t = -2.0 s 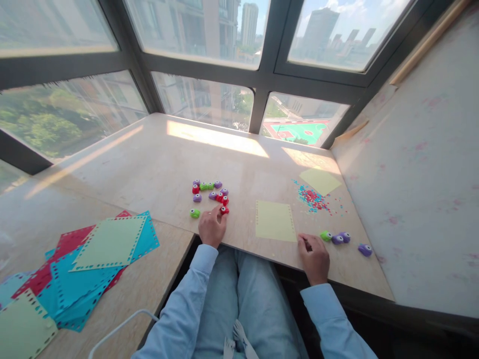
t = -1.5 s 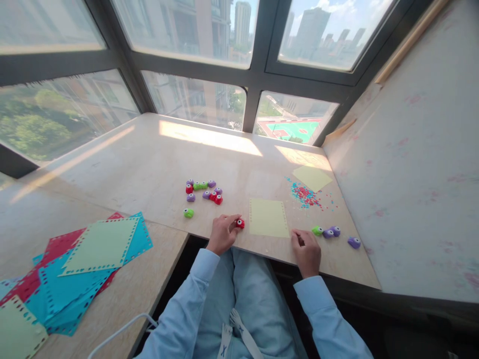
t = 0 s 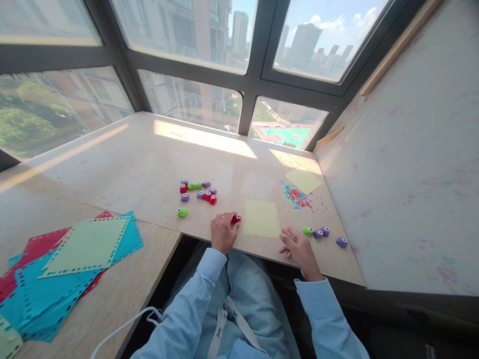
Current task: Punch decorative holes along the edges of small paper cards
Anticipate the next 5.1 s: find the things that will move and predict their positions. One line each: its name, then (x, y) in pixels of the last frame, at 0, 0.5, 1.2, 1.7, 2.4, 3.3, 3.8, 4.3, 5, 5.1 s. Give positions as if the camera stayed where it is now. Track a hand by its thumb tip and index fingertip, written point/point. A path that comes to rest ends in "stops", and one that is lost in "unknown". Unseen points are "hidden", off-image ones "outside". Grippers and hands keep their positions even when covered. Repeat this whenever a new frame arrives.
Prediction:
red craft punch: (237, 217) (242, 223) stops
left hand: (238, 223)/(238, 215) (243, 227)/(244, 219) stops
right hand: (280, 234)/(284, 224) (279, 227)/(277, 226) (277, 222)/(277, 222) (279, 220)/(278, 218) (278, 217)/(276, 215) (279, 216)/(276, 214) (279, 216)/(275, 214) (278, 215)/(278, 209) (264, 230)/(260, 222) (264, 230)/(260, 222)

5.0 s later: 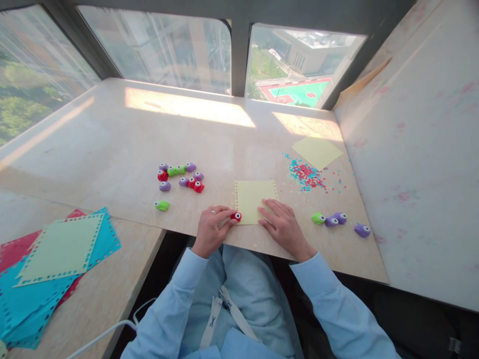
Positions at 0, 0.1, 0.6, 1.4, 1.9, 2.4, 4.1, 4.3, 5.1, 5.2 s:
left hand: (236, 219)/(237, 213) (236, 219)/(236, 210) (237, 216)/(237, 210) (237, 216)/(236, 209) (234, 200)/(230, 200) (238, 206)/(229, 201) (238, 212)/(235, 206) unknown
right hand: (261, 221)/(257, 210) (261, 221)/(256, 210) (261, 221)/(257, 211) (261, 222)/(257, 211) (278, 212)/(273, 204) (285, 209)/(280, 204) (282, 210)/(277, 209) stops

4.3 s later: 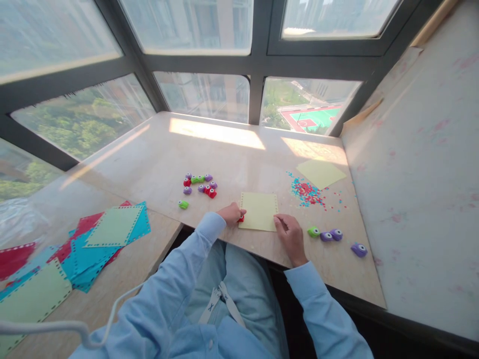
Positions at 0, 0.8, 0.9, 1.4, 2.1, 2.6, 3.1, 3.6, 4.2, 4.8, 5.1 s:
red craft punch: (240, 218) (236, 217) (233, 215) (249, 215) (282, 227) (291, 228) (284, 220) stops
right hand: (277, 219)/(274, 219) (277, 220)/(273, 220) (277, 220)/(273, 220) (278, 224)/(274, 222) (281, 230)/(282, 226) (290, 231)/(290, 225) (288, 224)/(280, 217) stops

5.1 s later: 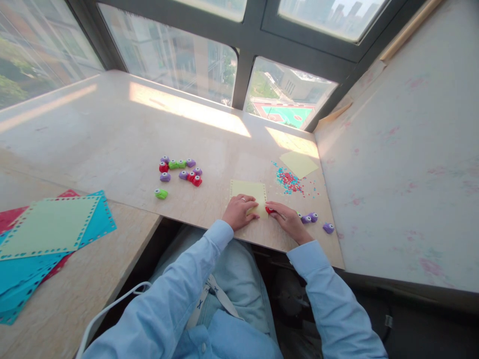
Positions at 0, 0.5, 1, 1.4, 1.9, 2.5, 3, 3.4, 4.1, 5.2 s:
right hand: (272, 212)/(264, 205) (272, 210)/(265, 206) (272, 216)/(269, 212) (272, 215)/(269, 212) (272, 216)/(269, 213) (276, 210)/(278, 212) (266, 210)/(275, 212) (266, 213)/(274, 212) (269, 216)/(273, 211) (273, 216)/(269, 214)

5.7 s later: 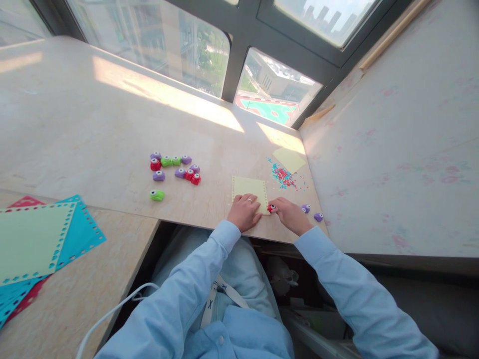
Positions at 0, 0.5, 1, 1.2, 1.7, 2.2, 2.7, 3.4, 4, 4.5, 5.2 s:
red craft punch: (272, 208) (282, 207) hidden hidden hidden (281, 207) stops
left hand: (262, 215)/(259, 209) (261, 215)/(259, 209) (261, 212)/(258, 208) (261, 210)/(258, 209) (261, 212)/(258, 208) (260, 212)/(259, 206) (260, 212)/(260, 205) (260, 212)/(259, 206) (260, 208)/(260, 206) (210, 199)/(213, 198) (161, 199)/(153, 189)
right hand: (274, 210)/(267, 206) (284, 207)/(278, 202) (271, 210)/(269, 210) (270, 210)/(268, 211) (271, 209)/(268, 212) (272, 210)/(270, 213) (280, 209)/(278, 213) (299, 204)/(299, 200) (291, 211)/(290, 208) (283, 220)/(281, 217) (276, 218)/(276, 209)

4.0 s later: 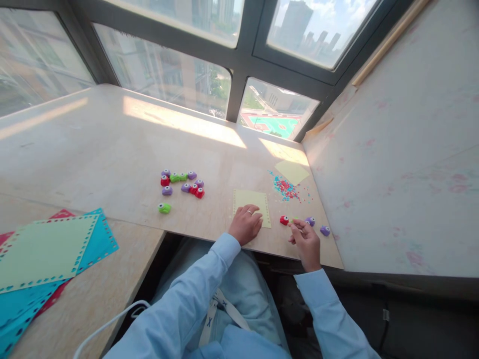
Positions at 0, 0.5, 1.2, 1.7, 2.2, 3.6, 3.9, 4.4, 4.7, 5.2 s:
red craft punch: (284, 220) (284, 220) (285, 220) (293, 211) stops
green craft punch: (165, 208) (165, 208) (165, 209) (171, 210) (200, 210) (226, 219) (228, 218) (227, 215) stops
left hand: (261, 220)/(261, 219) (210, 212)/(213, 210) (169, 212)/(163, 203) (175, 210)/(169, 200) (200, 214)/(200, 202) (231, 222)/(227, 211) (233, 220)/(230, 211) (230, 220)/(228, 208) (228, 220)/(225, 205) (223, 216)/(228, 206)
right hand: (292, 223)/(292, 221) (285, 233)/(284, 230) (278, 231)/(279, 222) (279, 229)/(279, 221) (280, 225)/(277, 221) (268, 231)/(269, 220) (273, 224)/(271, 220) (267, 211)/(267, 215) (263, 211)/(265, 215) (267, 209)/(269, 211)

